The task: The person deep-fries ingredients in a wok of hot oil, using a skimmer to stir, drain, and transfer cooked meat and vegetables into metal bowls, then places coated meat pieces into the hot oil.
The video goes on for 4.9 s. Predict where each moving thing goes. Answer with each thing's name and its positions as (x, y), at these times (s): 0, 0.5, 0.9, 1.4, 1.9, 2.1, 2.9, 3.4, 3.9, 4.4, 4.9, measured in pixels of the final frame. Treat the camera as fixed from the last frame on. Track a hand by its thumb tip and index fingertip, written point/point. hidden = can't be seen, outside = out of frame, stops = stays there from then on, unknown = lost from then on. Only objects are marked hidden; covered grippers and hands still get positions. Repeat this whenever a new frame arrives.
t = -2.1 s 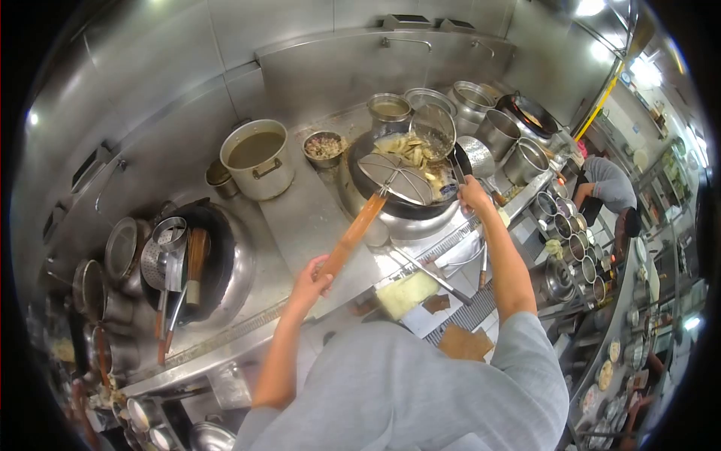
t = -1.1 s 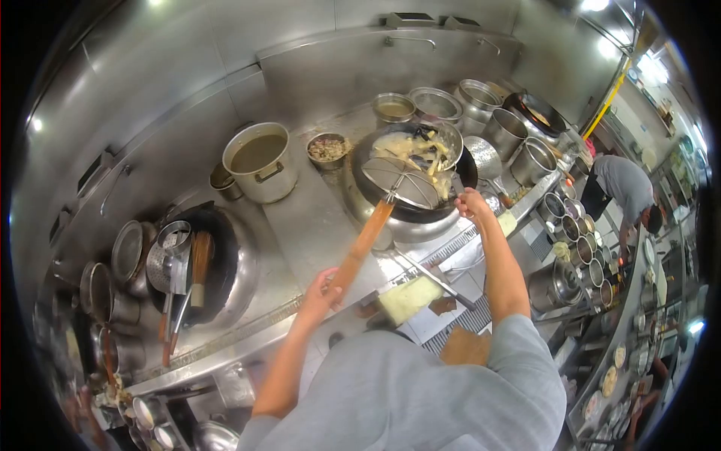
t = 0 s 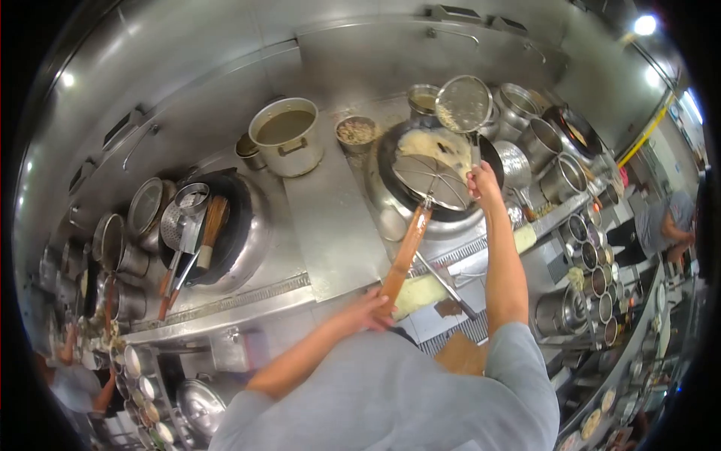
metal-handled fine mesh skimmer: (464, 105) (371, 95) (425, 95) (314, 159) (226, 214) (208, 209) (214, 219) stops
left hand: (385, 294)/(388, 287) (336, 289)/(344, 282) (304, 288)/(309, 282) (302, 311)/(302, 301) (278, 404)/(271, 398) (290, 414)/(286, 409) (286, 363)/(288, 361) (403, 392)/(408, 387) (436, 387)/(439, 383) (463, 361)/(466, 359) (479, 345)/(479, 340)
right hand: (473, 164)/(474, 158) (379, 138)/(385, 129) (437, 163)/(440, 158) (333, 254)/(334, 255) (256, 296)/(256, 293) (231, 279)/(232, 279) (429, 446)/(435, 444) outside outside outside (549, 408)/(551, 406)

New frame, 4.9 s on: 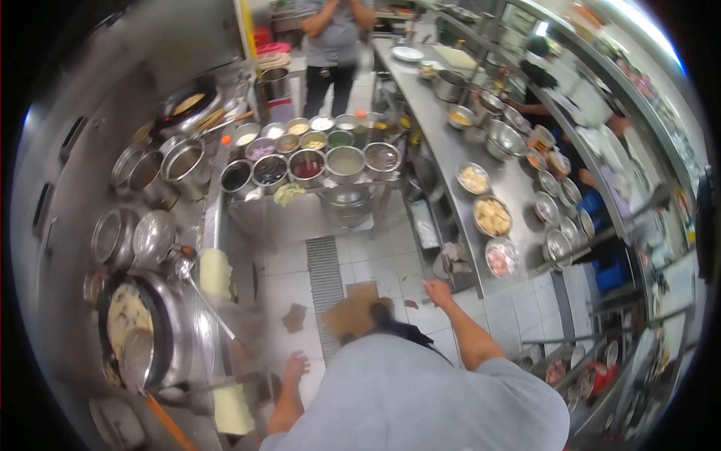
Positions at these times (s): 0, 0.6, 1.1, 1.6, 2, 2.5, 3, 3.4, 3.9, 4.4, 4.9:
metal-handled fine mesh skimmer: outside outside outside outside outside outside outside outside hidden (82, 287) (90, 307)
left hand: (305, 356)/(303, 350) (341, 400)/(333, 399) (376, 410)/(372, 409) (352, 433)/(348, 430) (305, 440)/(297, 439) outside outside outside outside (202, 447)/(182, 445) outside
right hand: (427, 288)/(428, 281) (388, 262)/(384, 259) (336, 272)/(334, 271) (308, 334)/(302, 328) (247, 356)/(247, 354) (216, 324)/(214, 324) (223, 339)/(218, 338) (197, 380)/(190, 379) outside/(154, 449) (129, 318)/(132, 318) (142, 322)/(133, 312)

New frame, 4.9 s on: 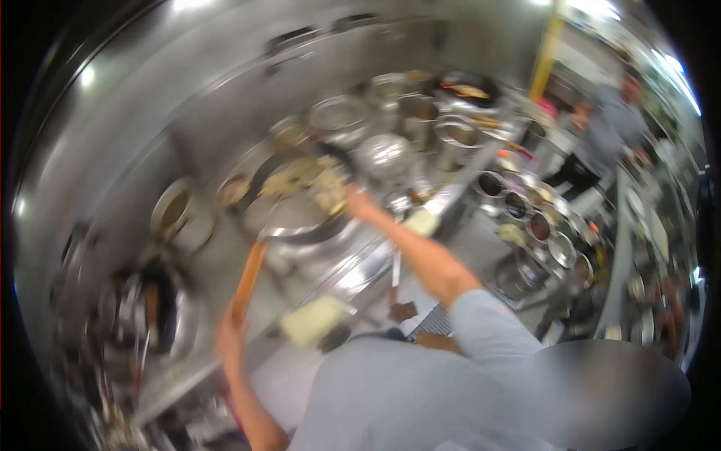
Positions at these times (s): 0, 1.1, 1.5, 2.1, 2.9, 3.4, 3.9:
large wooden-handled wire strainer: (276, 222) (286, 219) (292, 220) (290, 222) (268, 219) (274, 221) (280, 219)
metal-handled fine mesh skimmer: (295, 141) (295, 154) (308, 176) (321, 170) (336, 169) (311, 173) (357, 132)
batch of fried vegetable strips: (306, 180) (306, 180) (306, 180) (306, 180) (309, 182) (307, 173) (354, 133)
left hand: (248, 320)/(232, 298) (279, 323)/(266, 302) (283, 325)/(273, 311) (283, 325)/(268, 310) (223, 310)/(207, 288) (240, 317)/(224, 300) (252, 316)/(237, 298)
right hand: (347, 201)/(345, 188) (345, 220)/(345, 203) (368, 243)/(365, 231) (364, 243)/(365, 230) (348, 213)/(345, 209) (342, 197)/(341, 198) (386, 169)/(383, 169)

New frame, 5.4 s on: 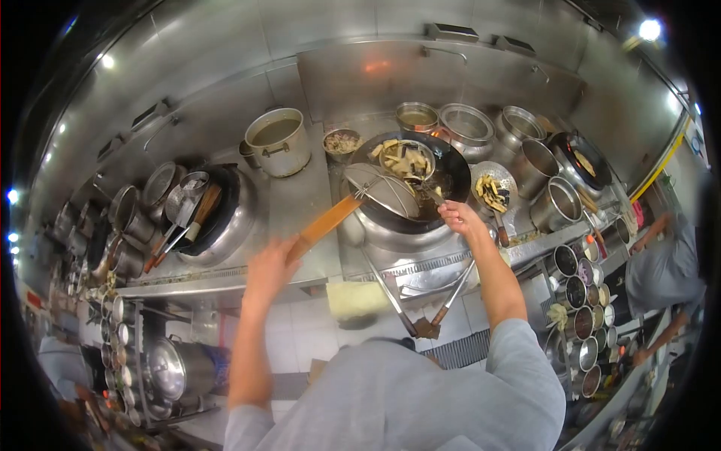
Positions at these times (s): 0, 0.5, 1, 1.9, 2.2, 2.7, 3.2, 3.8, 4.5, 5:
metal-handled fine mesh skimmer: (407, 161) (462, 141) (500, 176) (433, 178) (407, 160) (487, 137) (539, 200) (507, 190) (512, 194) (512, 194)
left hand: (298, 262)/(294, 235) (314, 271)/(312, 246) (310, 272)/(310, 247) (289, 248)/(289, 225) (289, 257)/(288, 235) (306, 270)/(302, 247) (313, 266)/(309, 241) (322, 268)/(319, 241) (347, 325)/(348, 308) (396, 343)/(400, 335)
right hand: (446, 201)/(447, 204) (491, 194)/(493, 197) (512, 215)/(517, 214) (455, 216)/(454, 215) (446, 200)/(446, 203) (499, 194)/(499, 189) (533, 252)/(538, 241) (530, 248)/(518, 251) (471, 289)/(476, 291) (521, 414)/(524, 413)

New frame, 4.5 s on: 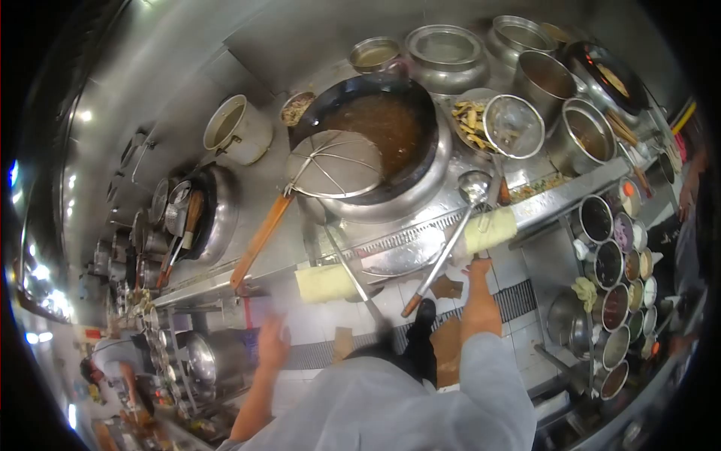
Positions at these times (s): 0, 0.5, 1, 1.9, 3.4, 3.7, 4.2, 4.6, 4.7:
small steel bowl of coated meat: outside outside outside (515, 387) (535, 367) (501, 390) (381, 385) (343, 303) (322, 268)
dark metal tongs: hidden hidden hidden hidden hidden hidden (654, 344) (592, 165) (445, 194)
left hand: (286, 329)/(284, 312) (372, 330)/(379, 320) (421, 380)/(428, 371) (489, 374)/(484, 375) (519, 385)/(516, 376) (479, 403)/(474, 394) (359, 393)/(360, 379) (325, 315)/(325, 303) (309, 283)/(309, 273)
right hand: (476, 254)/(485, 254) (524, 411)/(531, 409) outside (526, 387)/(525, 371) (622, 370)/(619, 373) (574, 390)/(580, 387) (646, 357)/(648, 350) (586, 224)/(594, 161) (503, 232)/(496, 164)

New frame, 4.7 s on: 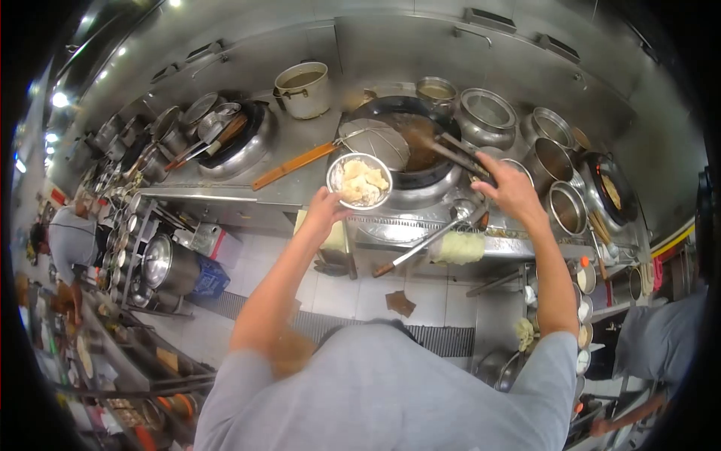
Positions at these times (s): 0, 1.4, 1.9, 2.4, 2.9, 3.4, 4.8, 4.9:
small steel bowl of coated meat: (359, 180) (344, 110) (333, 111) (318, 114) (338, 116) (325, 112) (337, 106) (344, 102)
dark metal tongs: (457, 153) (388, 82) (352, 95) (381, 89) (368, 79) (365, 80) (387, 95) (369, 99)
left hand: (339, 192)/(341, 187) (331, 111)/(328, 113) (317, 112)/(313, 114) (307, 117)/(304, 120) (325, 118)/(322, 120) (312, 116)/(312, 117) (327, 110)/(325, 111) (332, 107)/(330, 108)
right hand: (480, 184)/(486, 150) (405, 95)/(406, 80) (379, 100)/(370, 83) (393, 104)/(399, 88) (383, 88)/(378, 73) (384, 89)/(381, 73) (406, 109)/(411, 91) (392, 108)/(392, 88)

